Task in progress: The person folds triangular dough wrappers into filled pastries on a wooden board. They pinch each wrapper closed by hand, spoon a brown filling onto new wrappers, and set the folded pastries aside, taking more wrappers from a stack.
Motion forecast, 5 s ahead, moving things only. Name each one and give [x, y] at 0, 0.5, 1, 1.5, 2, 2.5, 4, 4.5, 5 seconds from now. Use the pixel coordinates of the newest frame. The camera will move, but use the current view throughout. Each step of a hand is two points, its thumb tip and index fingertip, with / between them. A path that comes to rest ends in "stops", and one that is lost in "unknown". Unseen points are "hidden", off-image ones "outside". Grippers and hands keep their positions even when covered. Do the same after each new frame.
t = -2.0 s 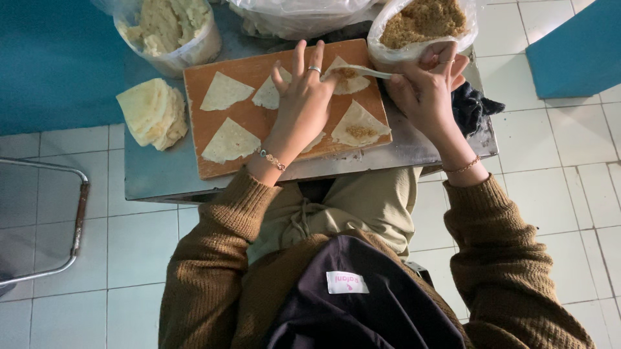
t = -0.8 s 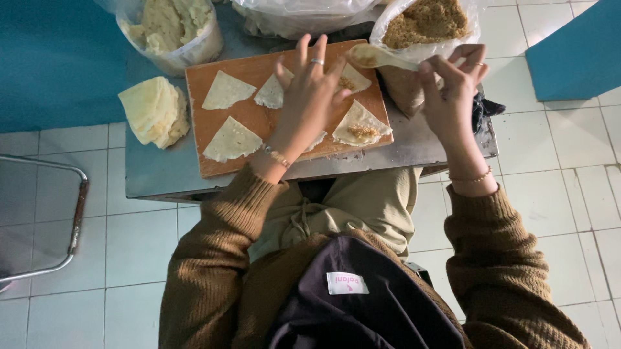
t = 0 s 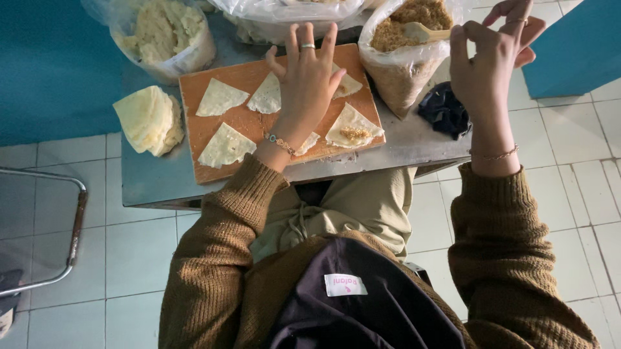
pale plastic spoon: [432, 34] [436, 27] [416, 18] [293, 62] [295, 76] [289, 74] [232, 132] stops
left hand: [340, 70]/[332, 26] [308, 53]/[326, 38] [264, 57]/[277, 50] [216, 77]/[226, 71] [244, 97]/[261, 83] [244, 107]/[266, 88] [194, 168]/[207, 143] [204, 169]/[209, 146] [204, 169]/[210, 149]
right hand: [460, 44]/[460, 48] [480, 23]/[476, 43] [464, 14]/[456, 25] [329, 41]/[330, 56] [320, 59]/[326, 77] [319, 60]/[323, 75] [258, 123]/[262, 128] stops

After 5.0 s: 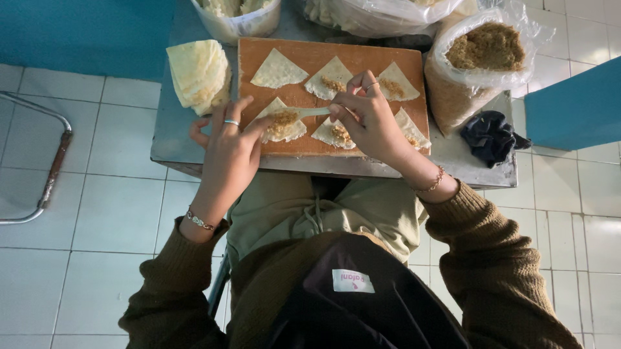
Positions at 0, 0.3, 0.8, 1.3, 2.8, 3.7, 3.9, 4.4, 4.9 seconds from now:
pale plastic spoon: [301, 113] [303, 112] [304, 82] [299, 55] [300, 58] [520, 60] [493, 55] [506, 61] [506, 61]
triangular dough wrapper: [334, 134] [334, 134] [334, 134] [334, 134] [334, 134] [334, 134] [334, 134] [334, 134] [346, 130]
left hand: [258, 140]/[270, 122] [260, 141]/[271, 122] [253, 119]/[266, 104] [258, 90]/[275, 71] [250, 91]/[269, 67] [303, 96]/[300, 97] [322, 130]/[314, 123] [324, 140]/[320, 135] [340, 133]/[339, 125]
right hand: [331, 111]/[333, 118] [330, 109]/[333, 117] [340, 77]/[341, 86] [330, 56]/[334, 57] [330, 66]/[334, 60] [554, 78]/[549, 86] [513, 72]/[517, 74] [369, 147]/[378, 136] [370, 139]/[375, 123]

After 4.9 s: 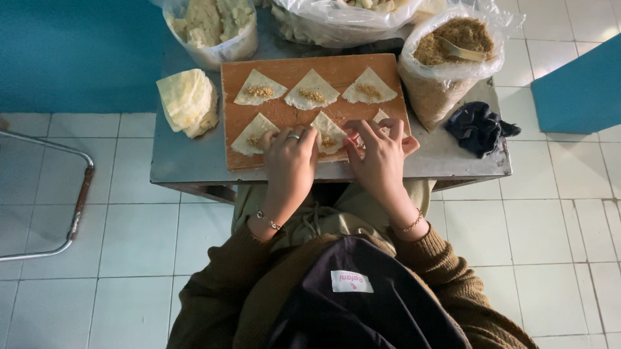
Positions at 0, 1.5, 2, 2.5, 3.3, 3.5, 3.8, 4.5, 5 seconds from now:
triangular dough wrapper: [328, 136] [324, 131] [321, 132] [322, 128] [323, 129] [322, 127] [320, 127] [322, 123] [320, 116]
left hand: [315, 140]/[313, 132] [328, 151]/[325, 141] [325, 152]/[323, 143] [323, 141]/[319, 140] [318, 135]/[316, 134] [316, 134]/[315, 130] [317, 141]/[312, 133] [315, 132]/[310, 128] [310, 128]/[311, 127]
right hand: [345, 142]/[347, 126] [341, 146]/[329, 116] [333, 146]/[325, 119] [331, 142]/[326, 111] [331, 140]/[321, 122] [324, 143]/[322, 131] [326, 139]/[324, 130] [324, 134]/[324, 128] [329, 130]/[323, 122]

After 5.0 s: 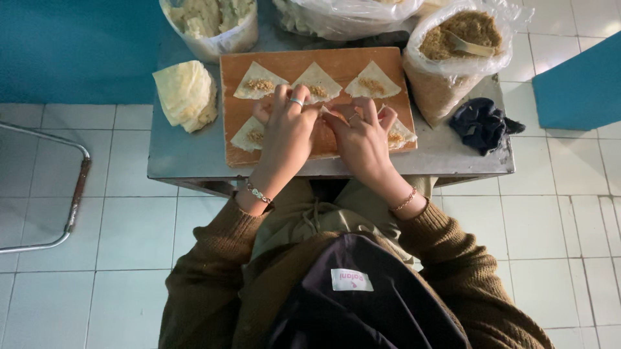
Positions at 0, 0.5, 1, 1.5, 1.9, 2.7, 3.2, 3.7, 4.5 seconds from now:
left hand: [313, 123]/[314, 122] [313, 118]/[316, 111] [288, 115]/[290, 102] [231, 137]/[233, 131] [237, 142]/[227, 138] [247, 129]/[247, 107] [255, 138]/[255, 109] [255, 152]/[255, 136] [251, 145]/[252, 135]
right hand: [332, 126]/[326, 117] [337, 122]/[326, 107] [335, 117]/[322, 101] [324, 110]/[324, 100] [339, 64]/[356, 38] [278, 138]/[278, 119] [270, 138]/[265, 96] [271, 141]/[254, 108] [262, 155]/[252, 117]

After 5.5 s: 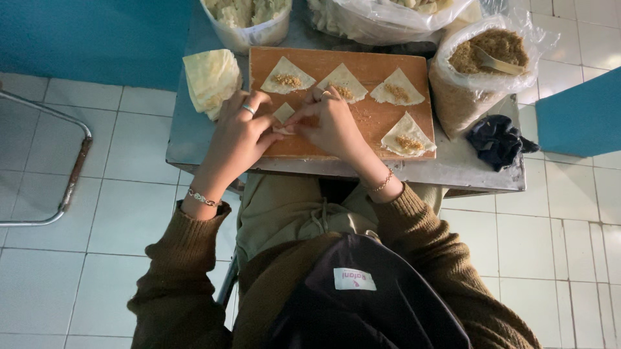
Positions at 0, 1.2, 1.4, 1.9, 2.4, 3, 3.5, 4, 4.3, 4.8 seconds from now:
triangular dough wrapper: [283, 120] [283, 114] [284, 111] [284, 108] [282, 101] hidden hidden hidden hidden hidden
left hand: [280, 136]/[273, 128] [279, 126]/[275, 126] [276, 124]/[274, 124] [273, 117]/[277, 111] [269, 116]/[277, 102] [272, 83]/[264, 83] [258, 85]/[260, 85] [264, 85]/[262, 60] [268, 73]/[270, 50] [279, 76]/[270, 51]
right hand: [292, 131]/[288, 120] [288, 126]/[289, 122] [289, 124]/[287, 116] [290, 115]/[289, 105] [290, 109]/[286, 97] [359, 17]/outside [308, 85]/[314, 81] [304, 78]/[306, 73] [303, 80]/[304, 70] [306, 80]/[303, 57]

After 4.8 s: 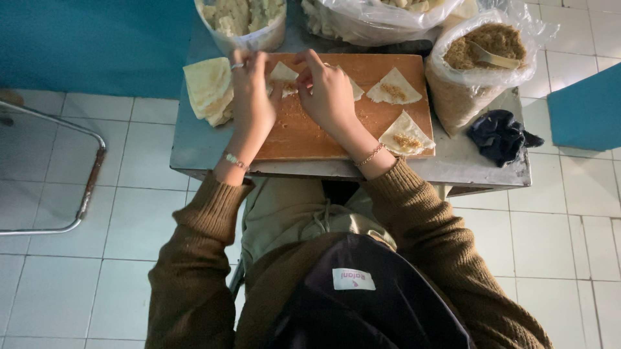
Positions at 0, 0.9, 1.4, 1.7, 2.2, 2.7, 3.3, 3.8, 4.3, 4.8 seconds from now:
left hand: [276, 82]/[267, 59] [277, 77]/[272, 77] [283, 95]/[288, 83] [275, 98]/[286, 80] [281, 93]/[284, 87] [281, 86]/[279, 86] [285, 85]/[279, 80] [283, 88]/[280, 82] [285, 83]/[275, 77] [279, 80]/[272, 77]
right hand: [302, 85]/[298, 62] [303, 84]/[302, 63] [300, 80]/[300, 53] [300, 82]/[290, 52] [303, 85]/[290, 48] [287, 94]/[281, 53] [292, 79]/[286, 75] [292, 78]/[287, 76] [291, 88]/[289, 77] [290, 81]/[289, 78]

